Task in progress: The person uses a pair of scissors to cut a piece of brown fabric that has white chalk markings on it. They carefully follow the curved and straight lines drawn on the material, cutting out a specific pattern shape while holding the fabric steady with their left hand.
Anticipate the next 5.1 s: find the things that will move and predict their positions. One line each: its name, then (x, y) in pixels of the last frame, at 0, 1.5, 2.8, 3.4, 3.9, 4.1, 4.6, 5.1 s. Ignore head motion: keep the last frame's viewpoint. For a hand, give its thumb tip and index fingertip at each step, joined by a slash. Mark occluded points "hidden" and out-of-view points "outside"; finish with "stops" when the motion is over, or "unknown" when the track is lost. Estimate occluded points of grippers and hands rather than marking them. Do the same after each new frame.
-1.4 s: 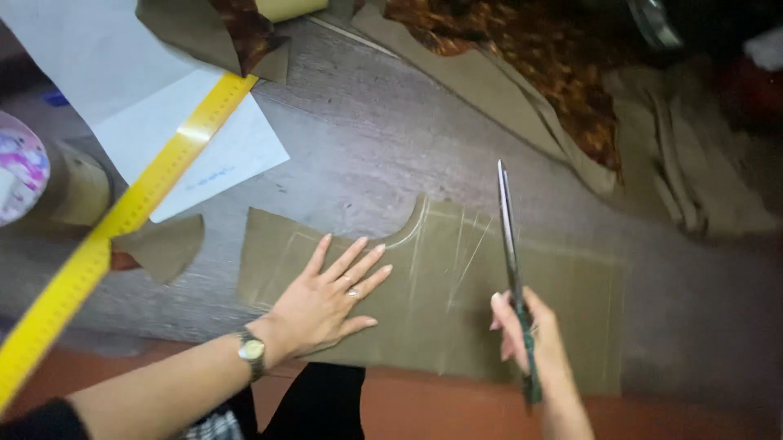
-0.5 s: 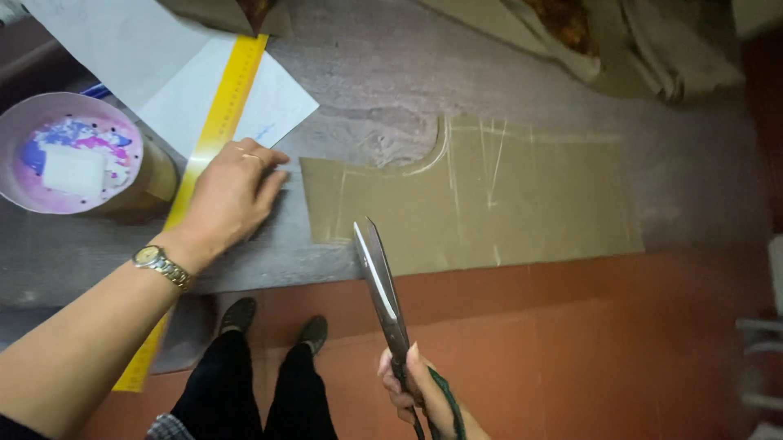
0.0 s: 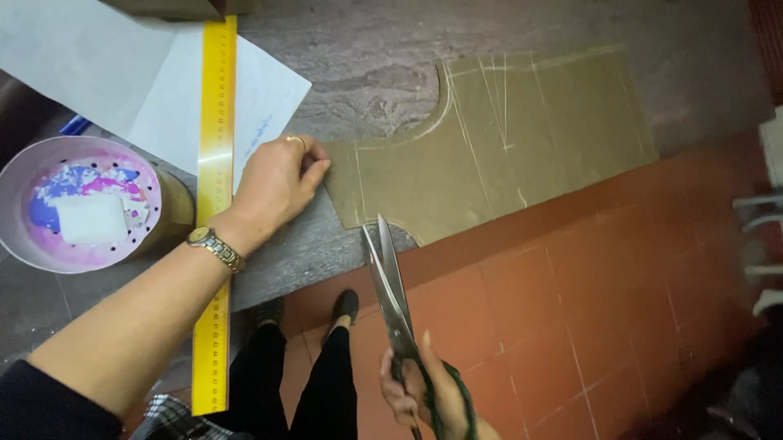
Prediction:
large green-handled scissors: (403, 340) hidden (367, 258) (367, 261) (366, 241) (366, 242) (363, 227) (430, 228)
left hand: (324, 166)/(322, 168) (335, 170)/(348, 151) (331, 164)/(340, 139) (332, 166)/(337, 136) (332, 166)/(338, 137) (333, 166)/(338, 136) (332, 163)/(338, 134) (341, 179)/(337, 144)

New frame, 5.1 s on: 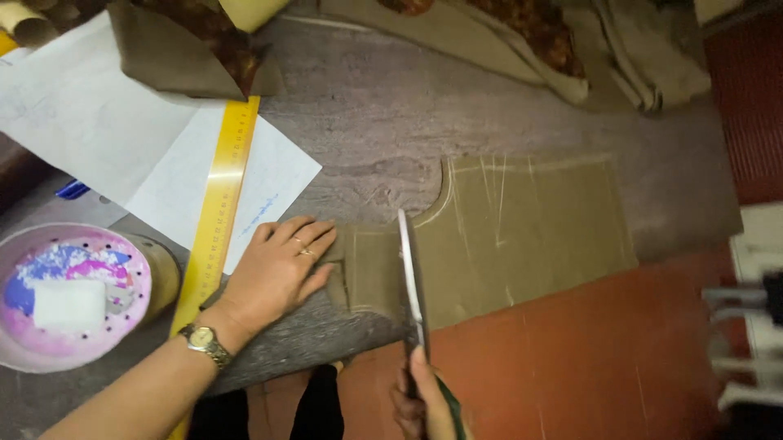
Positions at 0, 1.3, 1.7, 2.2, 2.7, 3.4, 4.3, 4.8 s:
large green-handled scissors: (416, 328) (584, 206) (575, 113) (512, 64) (472, 85) (456, 79) (465, 82) (468, 91)
small rectangular brown fabric scrap: (335, 276) (380, 60) stops
left hand: (334, 268)/(336, 233) (437, 149)/(426, 110) (527, 212)/(510, 184) (515, 192)/(490, 168) stops
right hand: (418, 348)/(406, 391) (588, 221)/(592, 231) (581, 130)/(564, 110) (536, 61)/(502, 63) (491, 88)/(489, 68) (472, 83)/(469, 54) (481, 88)/(479, 55) (484, 96)/(484, 69)

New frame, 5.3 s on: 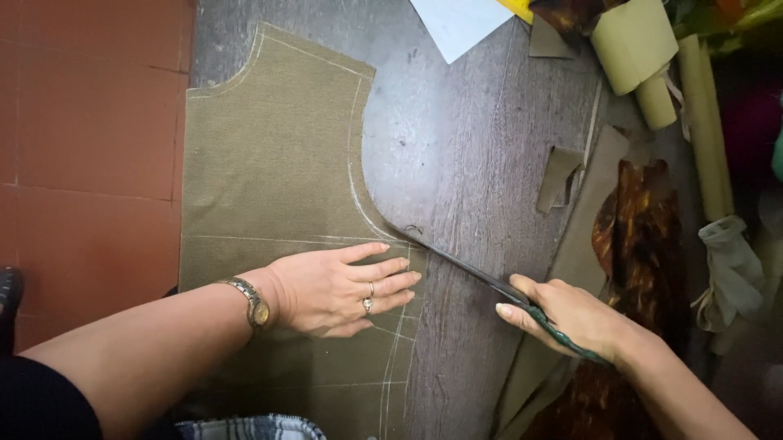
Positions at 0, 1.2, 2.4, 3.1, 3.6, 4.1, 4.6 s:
large green-handled scissors: (507, 291) (494, 304) (463, 322) (444, 323) (431, 326) (417, 322) (404, 320)
left hand: (367, 327)/(411, 297) (365, 328)/(410, 297) (323, 249)/(345, 217) (316, 248)/(345, 219) stops
right hand: (498, 312)/(535, 314) (487, 326)/(522, 334) (452, 338)/(482, 359) (435, 341)/(466, 364) (421, 340)/(446, 372) (406, 342)/(434, 369) (395, 338)/(416, 370)

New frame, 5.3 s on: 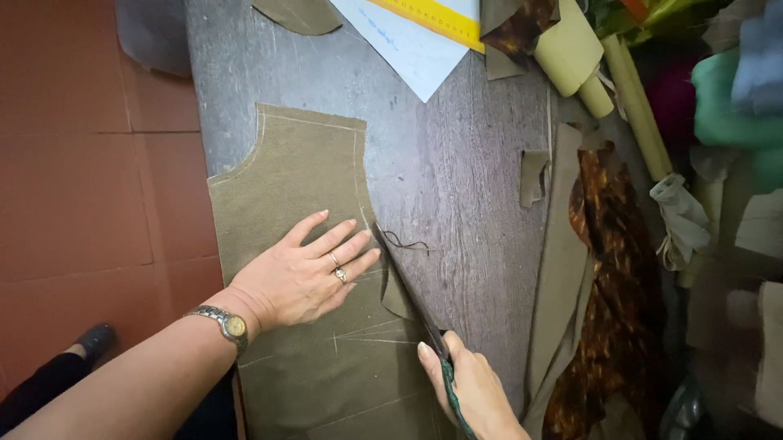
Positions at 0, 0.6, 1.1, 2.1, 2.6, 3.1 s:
large green-handled scissors: (431, 330) (425, 333) (497, 321) (487, 352) (486, 360) (486, 368)
small rectangular brown fabric scrap: (533, 177) (533, 177) (533, 177) (533, 177) (516, 148) outside
thin curled fabric trimming: (407, 243) (407, 243) (407, 243) (477, 185) hidden hidden
left hand: (353, 289)/(377, 253) (352, 289)/(375, 253) (355, 288)/(379, 253) (503, 178)/(489, 169) (496, 147)/(504, 145) (508, 13)/outside
right hand: (422, 348)/(447, 369) (414, 348)/(435, 372) (483, 321)/(483, 355) (473, 357)/(498, 384) unknown

